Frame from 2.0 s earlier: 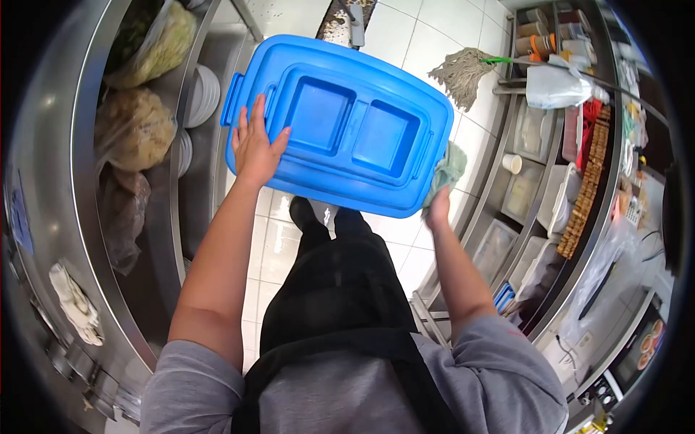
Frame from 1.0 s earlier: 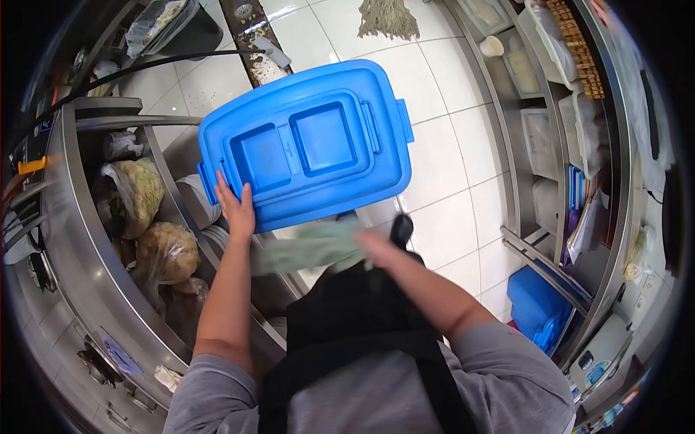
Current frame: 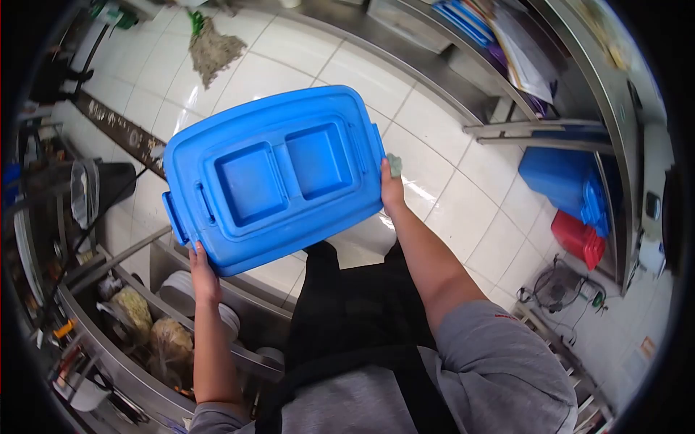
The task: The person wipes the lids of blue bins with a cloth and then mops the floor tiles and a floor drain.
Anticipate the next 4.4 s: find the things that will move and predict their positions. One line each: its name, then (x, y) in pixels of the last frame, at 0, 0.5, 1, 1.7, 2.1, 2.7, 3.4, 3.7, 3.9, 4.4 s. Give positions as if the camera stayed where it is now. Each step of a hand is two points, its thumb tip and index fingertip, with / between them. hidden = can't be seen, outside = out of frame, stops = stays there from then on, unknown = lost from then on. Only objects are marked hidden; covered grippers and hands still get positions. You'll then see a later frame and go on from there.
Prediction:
blue plastic bin with lid: (274, 177) (453, 175) (554, 222) (577, 213) (580, 201) (572, 167) (575, 176) (571, 172) (566, 169) (582, 177)
light green cloth: (394, 166) (527, 204) (545, 266) (577, 234) (594, 225) (589, 230) (588, 221) (589, 221) (589, 227) (588, 221)
left hand: (194, 242)/(202, 235) (365, 215)/(359, 209) (535, 250)/(550, 236) (562, 244)/(573, 231) (572, 219)/(583, 208) (585, 161)/(590, 146) (594, 153)/(599, 143) (593, 147)/(597, 137) (588, 144)/(591, 134) (582, 200)/(576, 194)
right hand: (385, 159)/(385, 160) (529, 199)/(528, 201) (532, 258)/(538, 253) (570, 237)/(576, 233) (589, 231)/(591, 229) (590, 231)/(593, 229) (587, 224)/(591, 221) (585, 220)/(588, 216) stops

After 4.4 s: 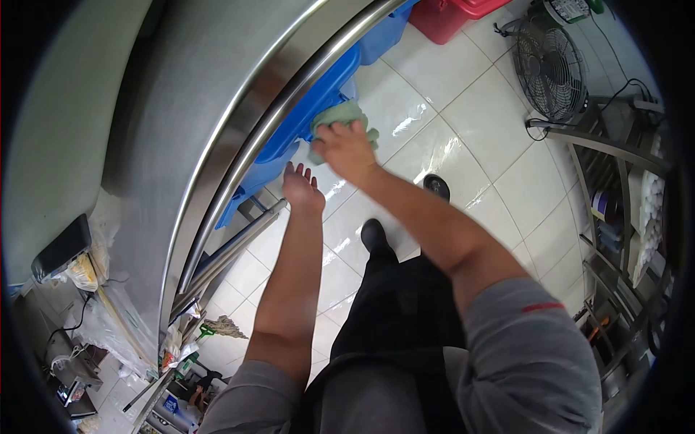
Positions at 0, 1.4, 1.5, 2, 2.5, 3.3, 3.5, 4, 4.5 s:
light green cloth: (342, 124) (434, 17) (466, 12) (445, 8) outside outside (424, 13) (394, 44) (382, 58)
left hand: (288, 165)/(287, 163) (351, 73)/(330, 31) (347, 69)/(333, 31) (328, 77)/(310, 56) (337, 69)/(320, 45) (331, 75)/(314, 62) (331, 74)/(313, 62) (340, 63)/(323, 38) (337, 65)/(321, 37)
right hand: (333, 146)/(325, 138) (435, 7)/(428, 3) outside outside outside outside (421, 36)/(414, 25) outside (385, 90)/(378, 82)

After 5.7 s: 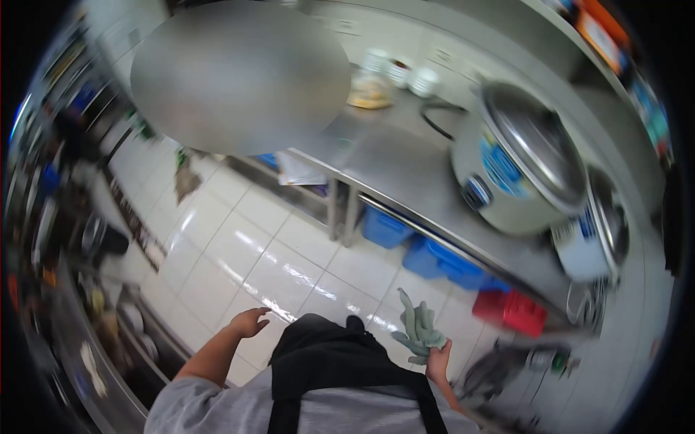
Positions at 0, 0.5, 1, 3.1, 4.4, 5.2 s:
light green cloth: (418, 329) (401, 194) (402, 165) hidden (403, 175) (403, 175)
string mop with green clamp and metal handle: (185, 174) (185, 174) (185, 174) (151, 103) (98, 227) (161, 300)
left hand: (266, 321)/(266, 309) (253, 420)/(246, 418) (254, 386)/(251, 389) (131, 217)/(129, 225) (106, 194)/(94, 211) unknown
right hand: (432, 347)/(440, 337) (424, 156)/(439, 139) (393, 158)/(413, 148) (129, 85)/(131, 86) (39, 123)/(41, 126) unknown

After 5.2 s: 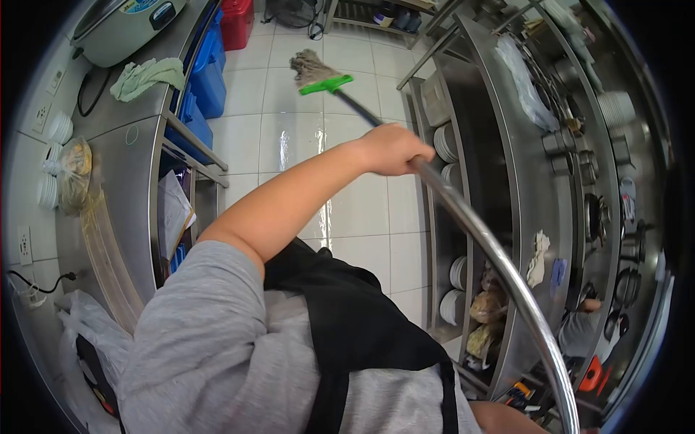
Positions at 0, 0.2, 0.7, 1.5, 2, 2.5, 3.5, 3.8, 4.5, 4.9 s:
string mop with green clamp and metal handle: (412, 234) (405, 183) (331, 47) (364, 65) (413, 297) (417, 216) (409, 88) (428, 171) (461, 364) (482, 280)

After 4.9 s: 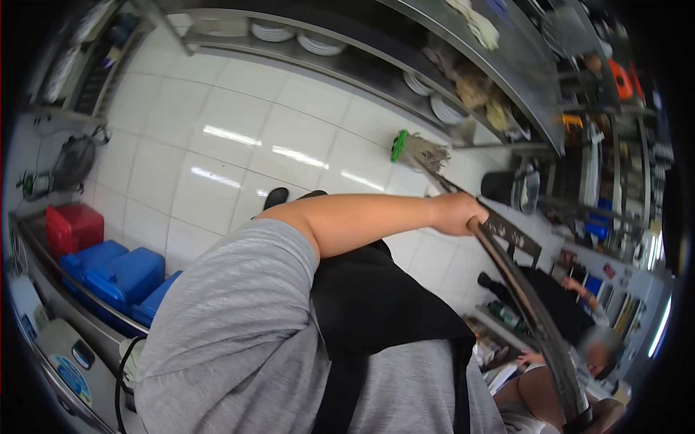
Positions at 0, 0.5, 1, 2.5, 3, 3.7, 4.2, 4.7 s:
string mop with green clamp and metal handle: (476, 225) (228, 116) (346, 99) (262, 114) (183, 126) (477, 178) (507, 225) (466, 175)
left hand: (472, 232)/(470, 225) (277, 133)/(272, 118) (361, 129)/(365, 104) (311, 143)/(312, 132) (228, 140)/(229, 128) (448, 183)/(457, 179) (484, 234)/(480, 223) (446, 185)/(442, 178)

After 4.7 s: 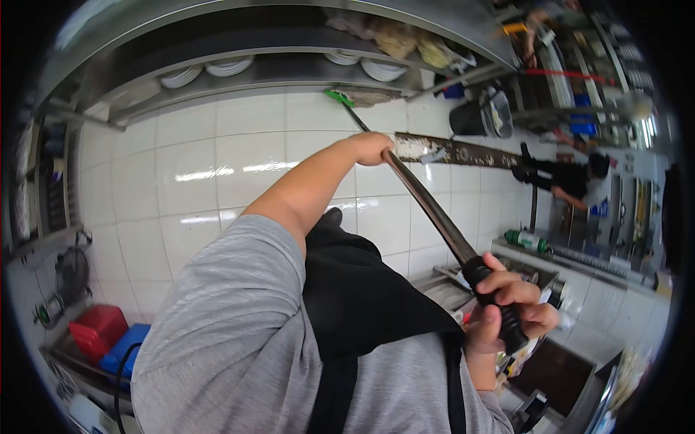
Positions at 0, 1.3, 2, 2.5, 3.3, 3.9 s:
string mop with green clamp and metal handle: (389, 156) (227, 251) (440, 240) (331, 307) (212, 378) (320, 347)
left hand: (389, 161)/(383, 155) (269, 226)/(261, 215) (450, 227)/(451, 220) (388, 260)/(379, 249) (203, 318)/(201, 327) (293, 296)/(288, 309)
right hand: (485, 309)/(529, 311) outside/(498, 383) (519, 416)/(536, 389) unknown

